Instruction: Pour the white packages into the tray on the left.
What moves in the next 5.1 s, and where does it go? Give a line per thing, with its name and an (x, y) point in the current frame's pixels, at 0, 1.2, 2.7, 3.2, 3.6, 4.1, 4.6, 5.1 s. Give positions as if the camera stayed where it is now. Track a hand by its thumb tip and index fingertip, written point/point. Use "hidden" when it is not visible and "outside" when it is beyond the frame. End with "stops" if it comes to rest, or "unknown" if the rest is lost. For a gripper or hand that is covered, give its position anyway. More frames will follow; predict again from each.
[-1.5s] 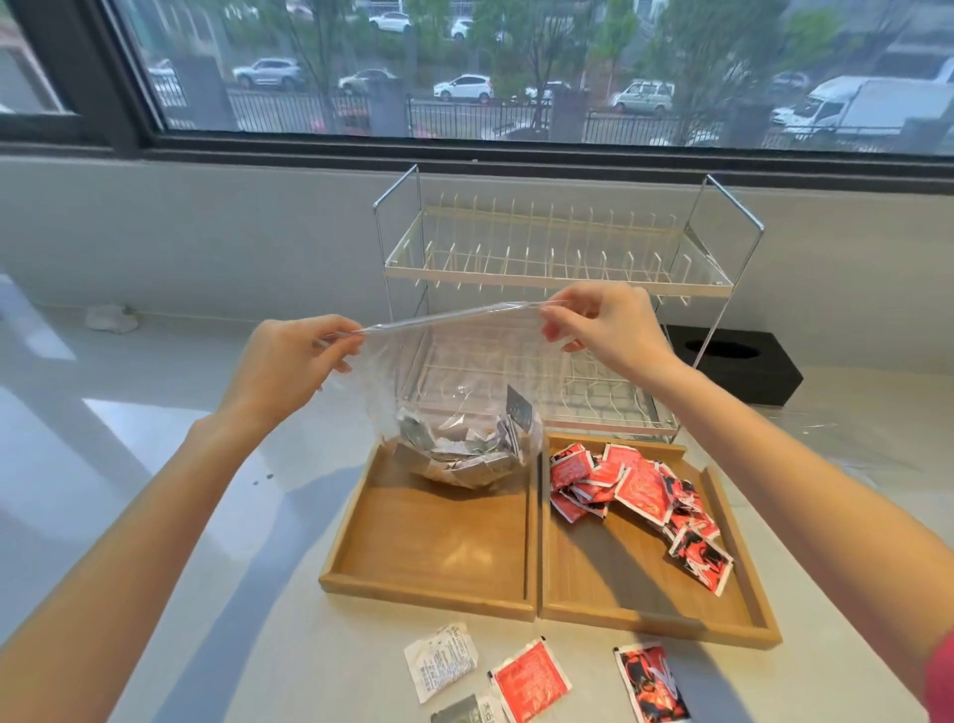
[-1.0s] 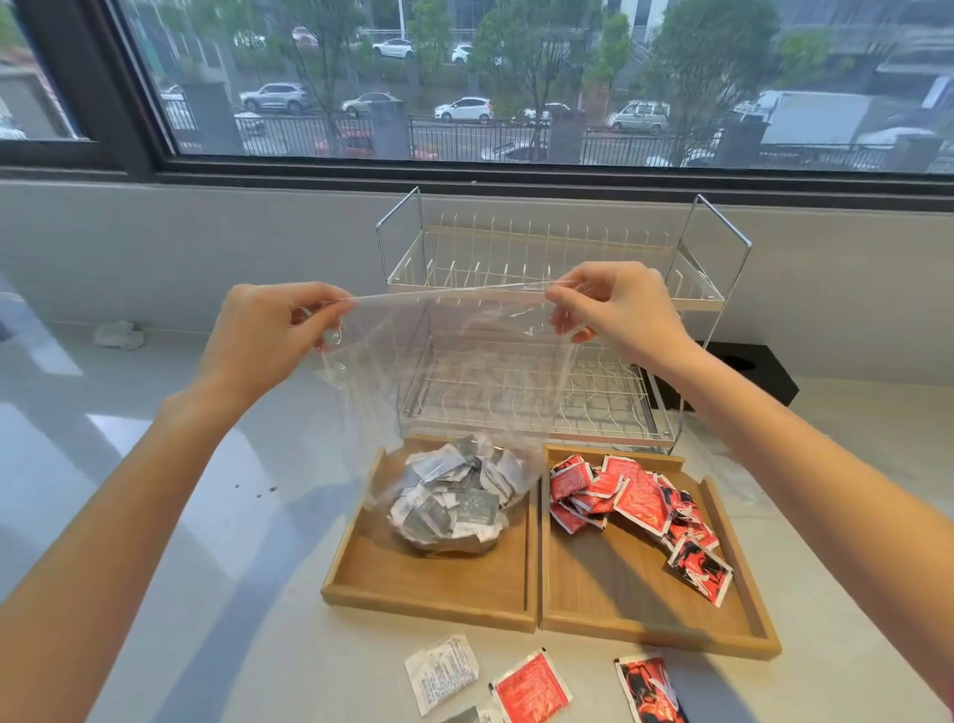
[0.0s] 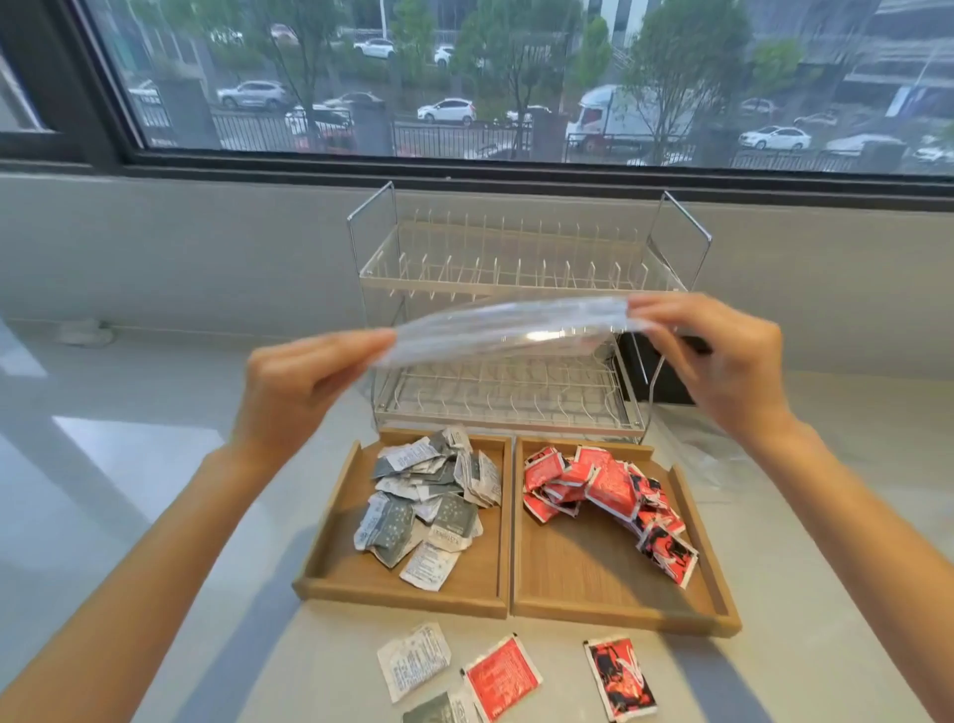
clear plastic zip bag: (507, 331) (514, 465) (530, 512) (517, 532) (529, 537) (536, 525) (589, 517) (729, 512)
left hand: (384, 353)/(396, 331) (434, 489)/(437, 481) (411, 462)/(419, 457) (430, 472)/(401, 421) (428, 487)/(450, 446) (421, 462)/(438, 444) (468, 416)/(473, 423) (616, 426)/(634, 417)
right hand: (639, 328)/(632, 313) (631, 477)/(616, 489) (616, 454)/(619, 441) (605, 479)/(608, 449) (630, 467)/(624, 438) (641, 445)/(641, 443) (728, 429)/(748, 428) (838, 450)/(832, 417)

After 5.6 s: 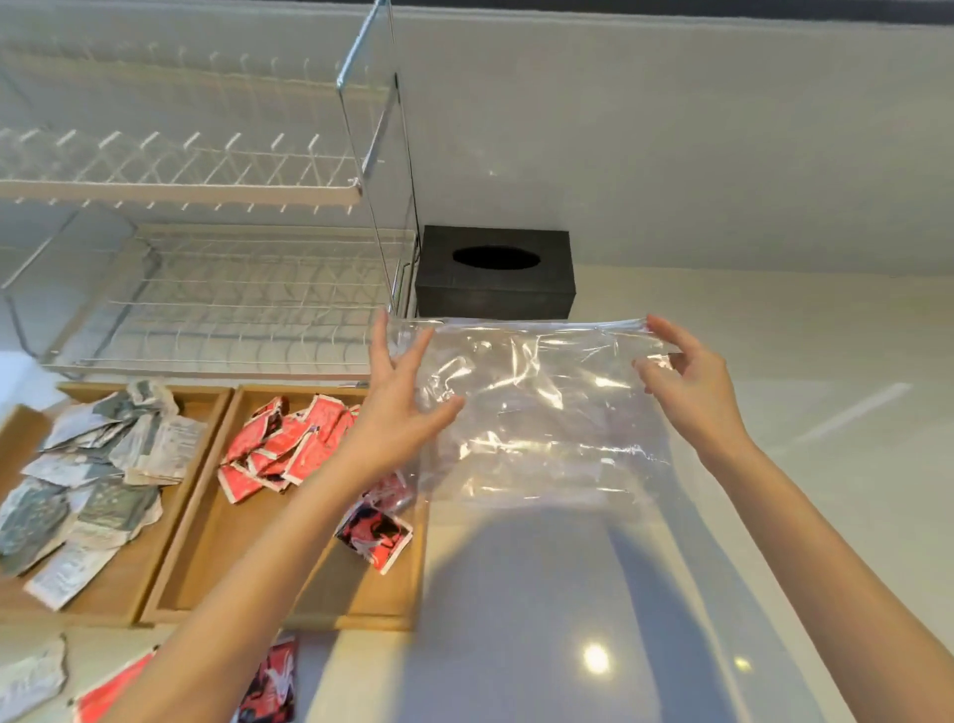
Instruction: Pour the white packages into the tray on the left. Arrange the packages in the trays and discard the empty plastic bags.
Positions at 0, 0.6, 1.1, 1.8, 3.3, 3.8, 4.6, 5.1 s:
clear plastic zip bag: (537, 414) (532, 382) (534, 389) (547, 388) stops
red packet: (112, 693) (112, 693) (112, 693) (112, 693) (143, 662) (224, 523) (221, 570) (221, 570)
red and black packet: (271, 683) (271, 683) (271, 683) (271, 683) (248, 698) (286, 548) (294, 544) (294, 544)
white and grey packet: (30, 680) (30, 680) (30, 680) (30, 680) (30, 680) (30, 680) (47, 658) (64, 647)
left hand: (463, 393)/(439, 319) (504, 346)/(472, 311) (499, 362)/(476, 326) (446, 434)/(423, 375) (77, 689)/(148, 651) (176, 532)/(213, 501) (35, 659)/(68, 615) outside/(39, 637)
right hand: (641, 357)/(644, 311) (569, 356)/(583, 319) (563, 366)/(578, 329) (487, 442)/(502, 376) (214, 705)/(231, 667) (266, 551)/(283, 510) (54, 707)/(79, 668) outside

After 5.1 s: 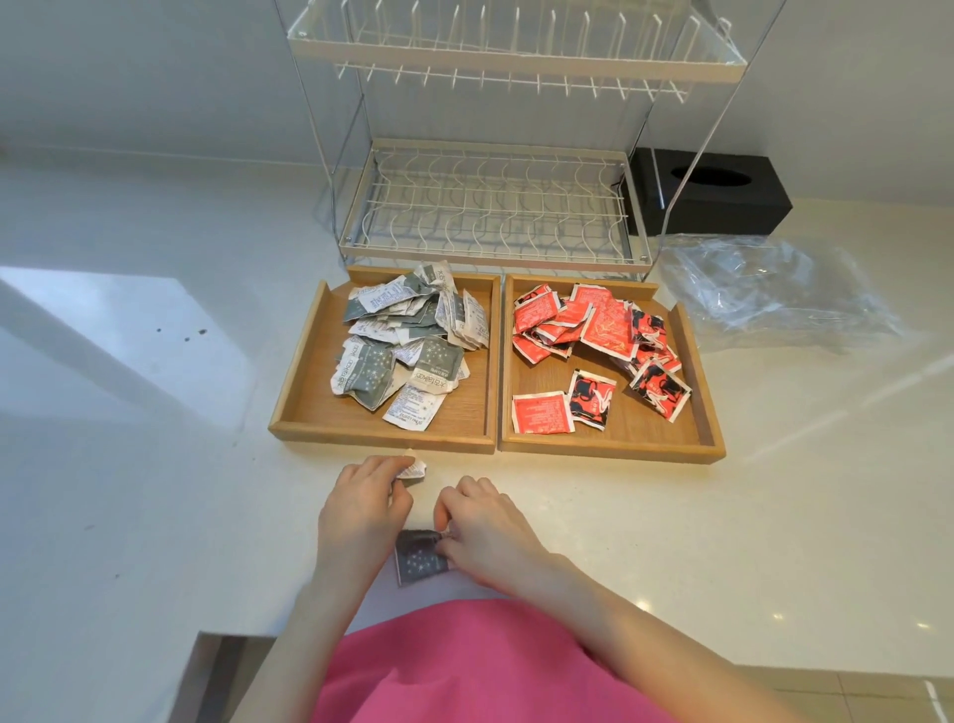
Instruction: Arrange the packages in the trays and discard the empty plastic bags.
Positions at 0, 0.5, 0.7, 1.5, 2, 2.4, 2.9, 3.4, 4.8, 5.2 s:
clear plastic zip bag: (775, 288) (775, 288) (775, 288) (775, 288) (775, 288) (775, 288) (775, 288) (766, 288) (786, 330) (809, 392)
clear plastic bag: (771, 294) (771, 294) (771, 294) (771, 294) (771, 294) (771, 294) (771, 294) (759, 294) (782, 344) (804, 410)
white and grey packet: (411, 470) (404, 439) (405, 399) (424, 398) (416, 395) stops
grey packet with white edge: (423, 556) (460, 446) (467, 393) stops
left hand: (394, 479)/(407, 455) (395, 422)/(409, 412) (395, 379)/(403, 363) (430, 407)/(427, 370) (502, 385)/(487, 336) (641, 384)/(623, 330) (764, 358)/(733, 319) (802, 326)/(800, 343) (785, 335)/(791, 339) (752, 371)/(772, 379)
right hand: (444, 533)/(441, 515) (470, 443)/(463, 431) (479, 393)/(471, 379) (479, 394)/(465, 359) (544, 399)/(547, 344) (679, 397)/(681, 343) (804, 369)/(803, 318) (824, 273)/(814, 249) (846, 311)/(856, 318) (894, 373)/(877, 376)

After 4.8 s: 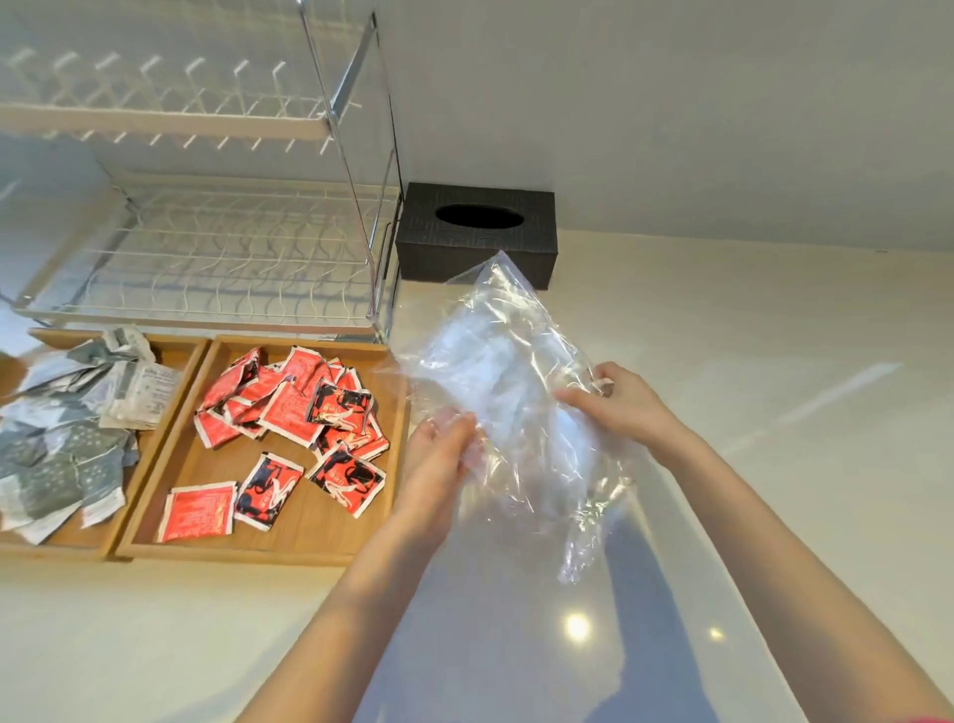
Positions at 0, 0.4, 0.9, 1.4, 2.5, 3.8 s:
clear plastic zip bag: (510, 402) (466, 496) (242, 679) outside outside outside
clear plastic bag: (510, 417) (466, 516) (252, 704) outside outside outside
left hand: (471, 420)/(469, 427) (365, 483)/(371, 498) outside/(96, 716) outside outside outside
right hand: (557, 387)/(580, 391) (518, 489)/(516, 487) (296, 687)/(304, 666) outside outside outside

